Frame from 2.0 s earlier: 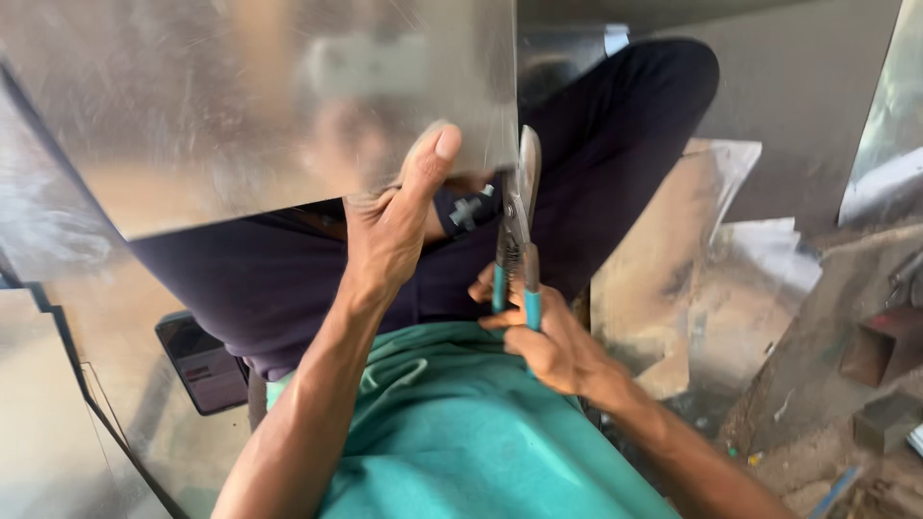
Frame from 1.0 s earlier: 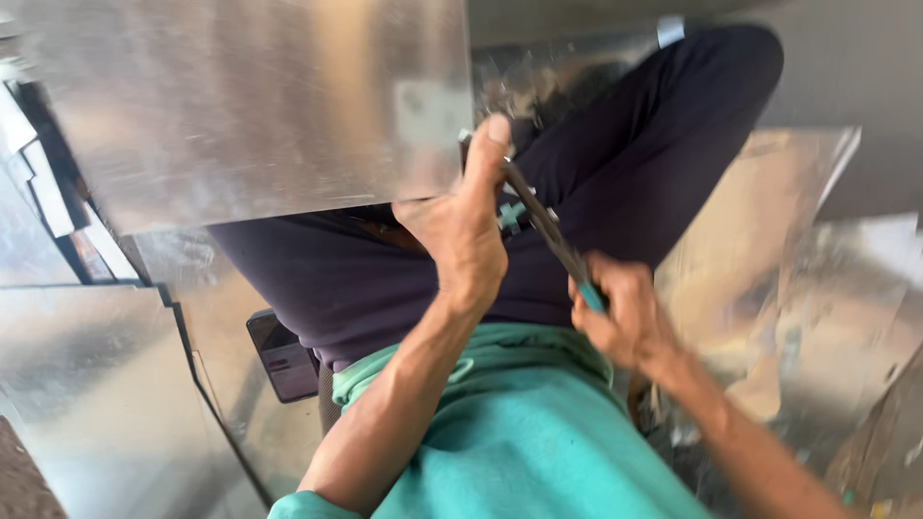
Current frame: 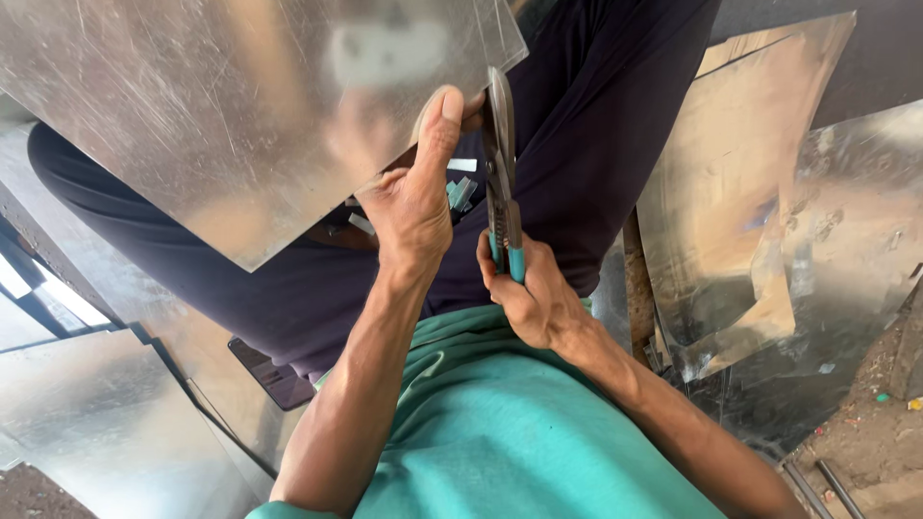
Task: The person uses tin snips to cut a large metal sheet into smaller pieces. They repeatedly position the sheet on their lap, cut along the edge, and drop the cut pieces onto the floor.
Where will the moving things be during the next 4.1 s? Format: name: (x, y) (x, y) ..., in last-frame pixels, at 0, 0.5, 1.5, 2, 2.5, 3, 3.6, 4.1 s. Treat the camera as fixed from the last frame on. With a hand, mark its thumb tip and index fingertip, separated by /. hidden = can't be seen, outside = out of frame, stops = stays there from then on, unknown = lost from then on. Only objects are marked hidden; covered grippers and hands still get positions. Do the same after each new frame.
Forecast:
tin snips with teal handles: (502, 180) (487, 217) (466, 193) (443, 239) (382, 214) (482, 198) (328, 330) (355, 267)
plain shiny metal sheet: (252, 94) (251, 121) (295, 79) (389, 14) (427, 5) outside (187, 438) (206, 492)
left hand: (449, 123)/(428, 89) (324, 146)/(326, 134) (325, 247)/(308, 196) (210, 232)/(215, 211) (250, 221)/(217, 226) (165, 213)/(173, 204) outside (77, 392)/(5, 414)
right hand: (497, 283)/(486, 270) (515, 316)/(488, 294) (538, 255)/(523, 237) (506, 317)/(472, 289) (452, 280)/(447, 275) (523, 268)/(515, 266) (395, 363)/(399, 363) (411, 315)/(405, 318)

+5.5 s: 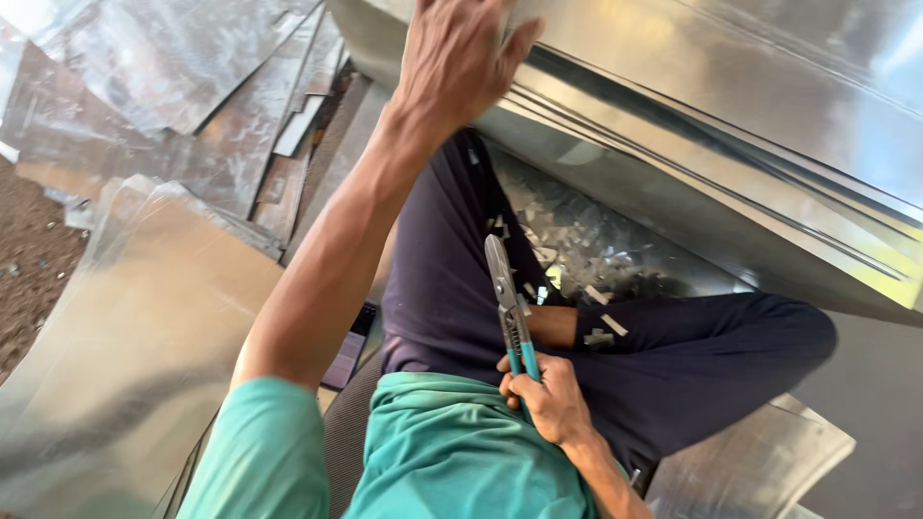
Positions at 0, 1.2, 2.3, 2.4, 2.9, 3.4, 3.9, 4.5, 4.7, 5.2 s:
tin snips with teal handles: (511, 314) (552, 310) (597, 345) (599, 346) (593, 371) (590, 357) (603, 354) (558, 391) (544, 325) (538, 300)
shiny metal sheet with seam: hidden (599, 153) (526, 175) (535, 178) (508, 145) (561, 183) (554, 194) (498, 175) (524, 160) (527, 162)
right hand: (516, 378)/(502, 374) (552, 376)/(541, 362) (558, 409)/(553, 375) (559, 397)/(552, 386) (578, 425)/(575, 422) (547, 402)/(541, 374) (555, 411)/(547, 396) (558, 468)/(540, 422) (563, 413)/(531, 361) (562, 371)/(551, 359)

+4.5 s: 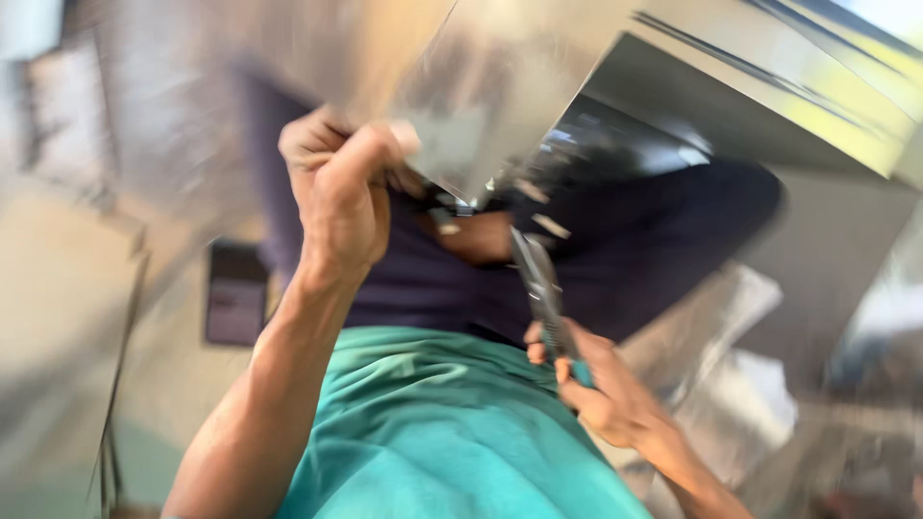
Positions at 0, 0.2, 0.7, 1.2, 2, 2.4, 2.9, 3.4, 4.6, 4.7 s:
tin snips with teal handles: (547, 306) (522, 244) (509, 216) (602, 295) (516, 244) (531, 244) (572, 265) (556, 231) (616, 272) (606, 289)
shiny metal sheet with seam: (418, 65) (454, 27) (460, 31) (460, 48) (621, 76) (628, 67) outside outside outside (638, 12)
left hand: (442, 126)/(442, 123) (384, 167)/(331, 85) (404, 190)/(364, 103) (479, 183)/(472, 176) (454, 175)/(427, 139) (445, 144)/(420, 128) (607, 76)/(602, 59) outside outside/(492, 74) (592, 81)/(572, 155)
right hand: (563, 388)/(534, 342) (562, 344)/(513, 288) (554, 302)/(538, 286) (609, 378)/(590, 338) (540, 336)/(518, 297) (561, 311)/(556, 313) (573, 337)/(572, 336) (574, 298)/(560, 291) (613, 339)/(609, 337) (602, 347)/(594, 345)

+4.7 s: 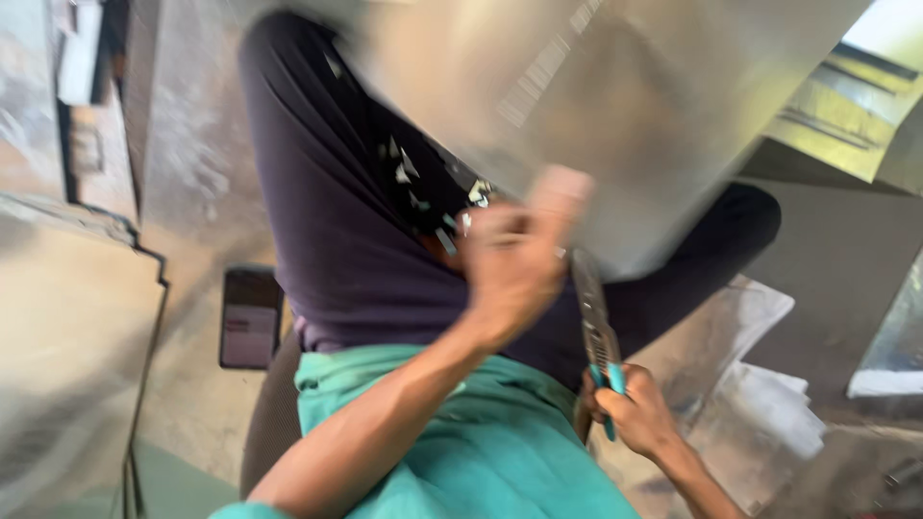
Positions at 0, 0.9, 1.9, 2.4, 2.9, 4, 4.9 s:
tin snips with teal handles: (598, 339) (546, 291) (584, 303) (567, 346) (506, 298) (584, 314) (593, 301)
shiny metal sheet with seam: (606, 108) (619, 165) (454, 142) (480, 167) (534, 151) (441, 112) (433, 81)
left hand: (571, 161)/(558, 219) (479, 207)/(482, 200) (591, 224)/(580, 191) (564, 212)/(558, 205) (447, 255)/(436, 187) (548, 219)/(539, 228) (587, 214)/(567, 200)
right hand: (598, 396)/(590, 395) (562, 360)/(553, 351) (555, 377)/(542, 357) (553, 424)/(533, 381) (532, 387)/(494, 324) (558, 384)/(541, 354) (609, 360)/(606, 356)

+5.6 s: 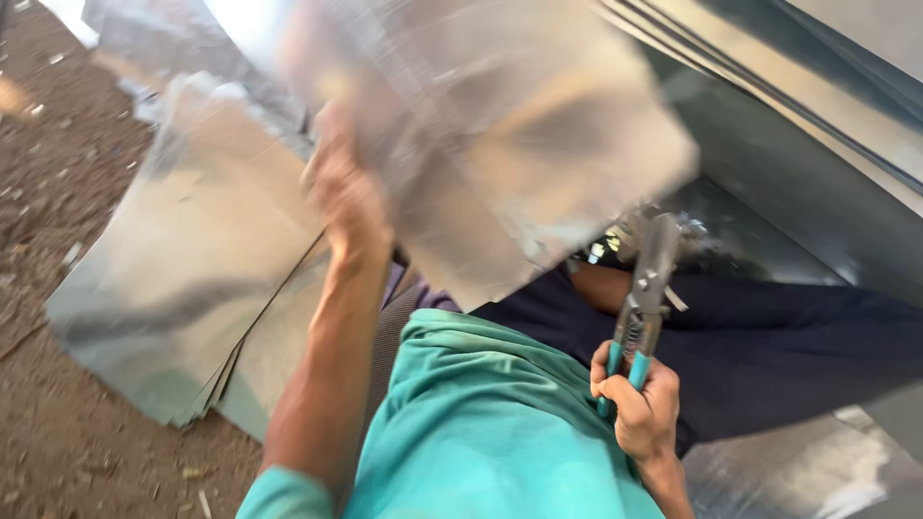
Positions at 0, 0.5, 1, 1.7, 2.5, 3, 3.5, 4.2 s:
tin snips with teal handles: (642, 310) (547, 275) (590, 285) (606, 255) (649, 309) (669, 309) (699, 329) (694, 361)
shiny metal sheet with seam: (483, 137) (267, 194) stops
shiny metal sheet with seam: hidden hidden hidden (754, 106) (612, 129) (610, 128) (641, 153) (603, 107)
left hand: (337, 116)/(347, 104) (265, 248)/(271, 256) unknown
right hand: (606, 374)/(592, 358) (549, 352)/(537, 343) (570, 352)/(556, 341) (578, 332)/(567, 304) (625, 375)/(616, 343) (609, 376)/(620, 312) (647, 368)/(656, 360) (629, 397)/(629, 376)

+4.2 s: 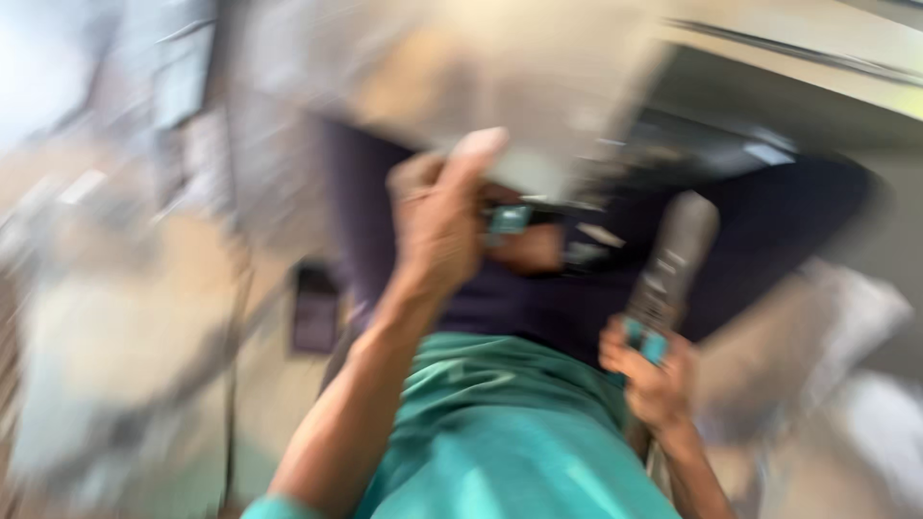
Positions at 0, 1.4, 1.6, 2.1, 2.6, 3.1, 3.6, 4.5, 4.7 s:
tin snips with teal handles: (665, 285) (561, 256) (546, 233) (611, 254) (623, 299) (553, 248) (576, 274) (658, 265) (708, 265)
shiny metal sheet with seam: (461, 79) (511, 76) (498, 69) (500, 60) (538, 51) (648, 84) (655, 94) (697, 20) (660, 29)
left hand: (536, 144)/(539, 156) (466, 189)/(450, 136) (458, 186)/(431, 124) (513, 200)/(518, 176) (443, 113)/(443, 99) (494, 173)/(488, 156) (542, 74)/(518, 105) (381, 44)/(397, 65) (406, 126)/(419, 128)
right hand: (615, 344)/(610, 323) (590, 337)/(554, 289) (579, 312)/(549, 271) (647, 316)/(637, 300) (640, 371)/(620, 350) (564, 331)/(545, 290) (609, 340)/(601, 338) (648, 336)/(629, 324) (664, 326)/(647, 313)

